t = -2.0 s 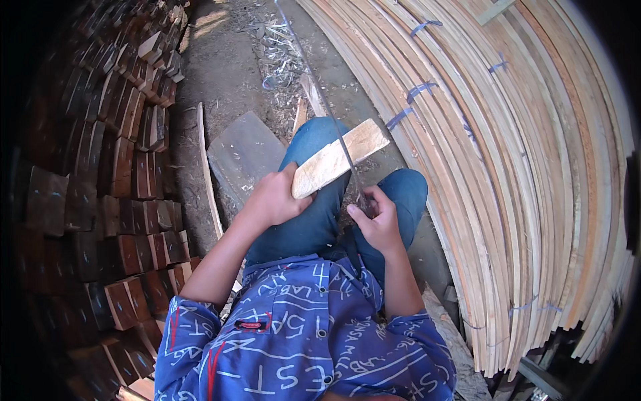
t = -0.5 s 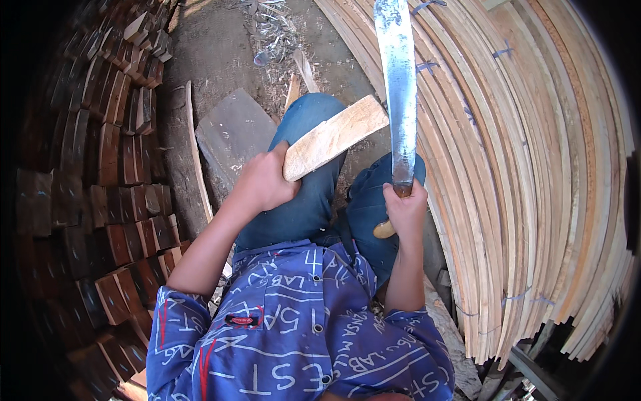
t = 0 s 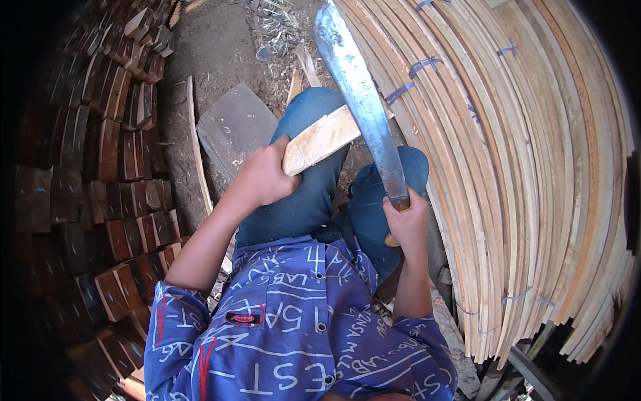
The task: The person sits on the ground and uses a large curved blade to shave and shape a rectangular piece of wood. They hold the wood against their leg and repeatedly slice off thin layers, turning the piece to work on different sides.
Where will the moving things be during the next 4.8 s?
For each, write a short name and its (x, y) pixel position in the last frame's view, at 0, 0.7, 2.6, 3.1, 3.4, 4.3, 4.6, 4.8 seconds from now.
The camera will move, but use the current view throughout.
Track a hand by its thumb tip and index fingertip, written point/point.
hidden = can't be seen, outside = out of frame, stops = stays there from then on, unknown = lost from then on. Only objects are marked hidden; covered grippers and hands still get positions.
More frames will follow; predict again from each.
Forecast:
machete with curved steel blade and wooden handle: (371, 115) (397, 110) (288, 106) (306, 105) (306, 104) (285, 114) (300, 87) (312, 84)
pale flat rectangular piece of wood: (330, 135) (332, 131) (323, 126) (318, 119) (315, 117) (314, 114) stops
left hand: (292, 172)/(286, 153) (292, 171)/(287, 151) (294, 169)/(287, 148) (294, 167)/(284, 146) (293, 164)/(283, 142) stops
right hand: (388, 196)/(391, 190) (383, 197)/(386, 190) (364, 154)/(373, 149) (377, 147)/(383, 141) (366, 151)/(372, 147) (353, 149)/(359, 142) (360, 144)/(365, 140) (374, 135)/(379, 132)

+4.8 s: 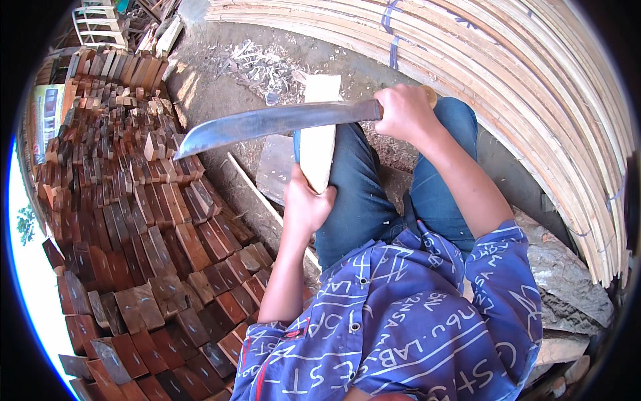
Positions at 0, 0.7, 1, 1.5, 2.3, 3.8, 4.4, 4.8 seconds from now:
machete with curved steel blade and wooden handle: (298, 116) (292, 146) (287, 118) (290, 151) (292, 100) (356, 38) (304, 136) (456, 16)
pale flat rectangular piece of wood: (319, 134) (319, 135) (321, 134) (320, 131) (322, 128) (331, 145) (333, 147) (299, 169)
left hand: (326, 187)/(310, 170) (327, 186)/(312, 169) (327, 185)/(312, 166) (326, 183)/(311, 164) (325, 180)/(309, 162) (336, 204)/(332, 193) (335, 206)/(334, 187) (314, 231)/(312, 218)
right hand: (380, 119)/(384, 113) (372, 134)/(375, 126) (372, 131)/(375, 123) (373, 135)/(373, 128) (378, 119)/(379, 111) (421, 98)/(427, 96) (396, 123)/(399, 115) (476, 71)/(484, 81)

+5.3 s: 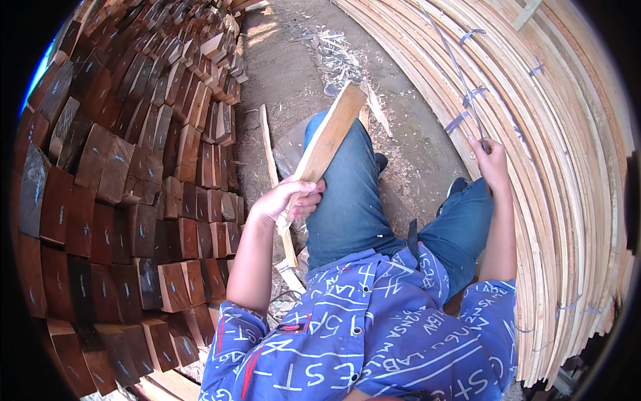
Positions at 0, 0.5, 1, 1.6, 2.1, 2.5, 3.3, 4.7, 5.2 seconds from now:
machete with curved steel blade and wooden handle: (465, 88) (305, 141) (341, 113) (364, 99) (368, 113) (390, 90) (405, 76) (431, 106) (416, 94)
pale flat rectangular piece of wood: (324, 148) (348, 145) (384, 144) (394, 146) (401, 145) (398, 142) (397, 142) (397, 149) (401, 151)
left hand: (314, 187)/(312, 193) (343, 182)/(341, 183) (379, 178)/(374, 178) (383, 180)/(382, 182) (387, 179)/(382, 177) (386, 178)/(383, 180) (391, 177)/(385, 177) (370, 188)/(361, 174) (370, 188)/(362, 173)
right hand: (471, 137)/(480, 156) (353, 158)/(381, 137) (391, 139)/(420, 133) (417, 132)/(442, 137) (423, 144)/(452, 144) (431, 130)/(457, 139) (445, 117)/(466, 131) (446, 151)/(455, 170) (439, 171)/(436, 189)

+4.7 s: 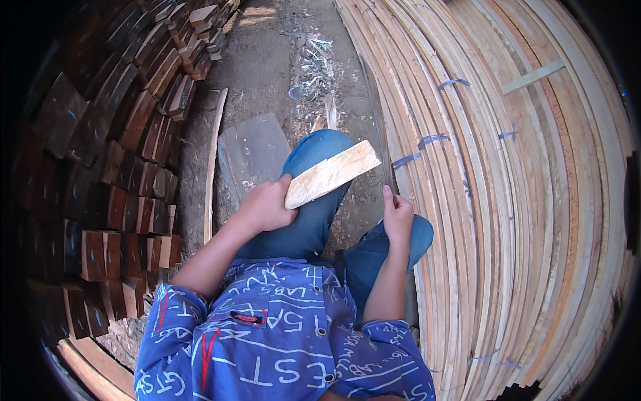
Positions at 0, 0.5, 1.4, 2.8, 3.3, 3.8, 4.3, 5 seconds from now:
machete with curved steel blade and wooden handle: (382, 140) (367, 126) (429, 152) (339, 152) (333, 155) (349, 160) (399, 149) (367, 163)
pale flat rectangular piece of wood: (330, 174) (334, 177) (333, 176) (336, 178) (338, 178) (342, 175) (340, 175) (310, 181)
left hand: (291, 207)/(287, 190) (292, 206)/(289, 189) (293, 206)/(286, 189) (294, 207)/(289, 187) (296, 206)/(291, 186) (300, 205)/(296, 186) (298, 202)/(293, 184) (271, 213)/(279, 207)
right hand: (382, 189)/(386, 208) (364, 209)/(358, 224) (422, 200)/(427, 221) (365, 200)/(388, 212) (360, 202)/(383, 212) (372, 210)/(392, 218) (402, 192)/(411, 213) (375, 197)/(388, 213)

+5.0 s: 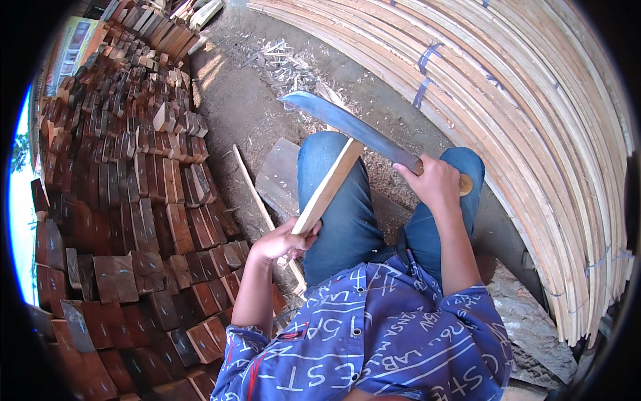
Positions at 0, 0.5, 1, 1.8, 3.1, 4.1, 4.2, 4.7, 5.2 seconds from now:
machete with curved steel blade and wooden handle: (369, 136) (311, 123) (298, 163) (316, 132) (313, 148) (378, 78) (385, 83) (298, 175) (399, 98)
pale flat rectangular piece of wood: (324, 195) (321, 193) (328, 193) (331, 188) (335, 191) (337, 189) (342, 186) (340, 187) (336, 191)
left hand: (305, 246)/(312, 234) (310, 240)/(315, 233) (316, 233)/(320, 230) (313, 205)/(322, 229) (312, 194)/(328, 229) (310, 200)/(325, 232) (313, 197)/(328, 230) (315, 198)/(328, 230) (309, 202)/(323, 234)
right hand: (397, 166)/(424, 170) (361, 177)/(389, 181) (344, 183)/(380, 169) (366, 164)/(400, 160) (359, 180)/(393, 174) (406, 132)/(434, 144) (418, 138)/(443, 154) (348, 199)/(382, 192) (427, 142)/(450, 154)

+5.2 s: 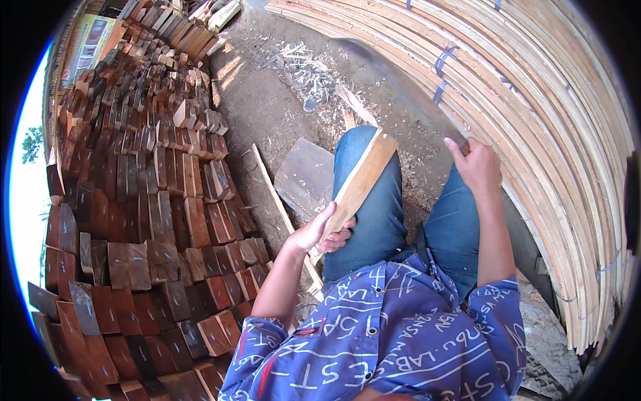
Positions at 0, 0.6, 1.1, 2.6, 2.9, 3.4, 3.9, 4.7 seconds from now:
machete with curved steel blade and wooden handle: (419, 98) (477, 163) (460, 158) (487, 148) (443, 102) (371, 118) (360, 143) (386, 105)
pale flat rectangular piece of wood: (358, 185) (435, 105) (457, 38) (368, 158) (368, 159) (368, 159) (376, 155) (377, 159)
left hand: (332, 195)/(343, 227) (418, 158)/(403, 128) (450, 83)/(429, 60) (358, 196)/(336, 180) (374, 201)/(341, 193) (373, 197)/(343, 193) (378, 196)/(349, 191) (381, 197)/(350, 188)
right hand: (446, 141)/(468, 154) (471, 211)/(480, 225) (467, 205)/(479, 221) (483, 203)/(491, 215) (462, 182)/(473, 192) (435, 150)/(441, 147) (430, 154)/(433, 148) (440, 151)/(448, 150)

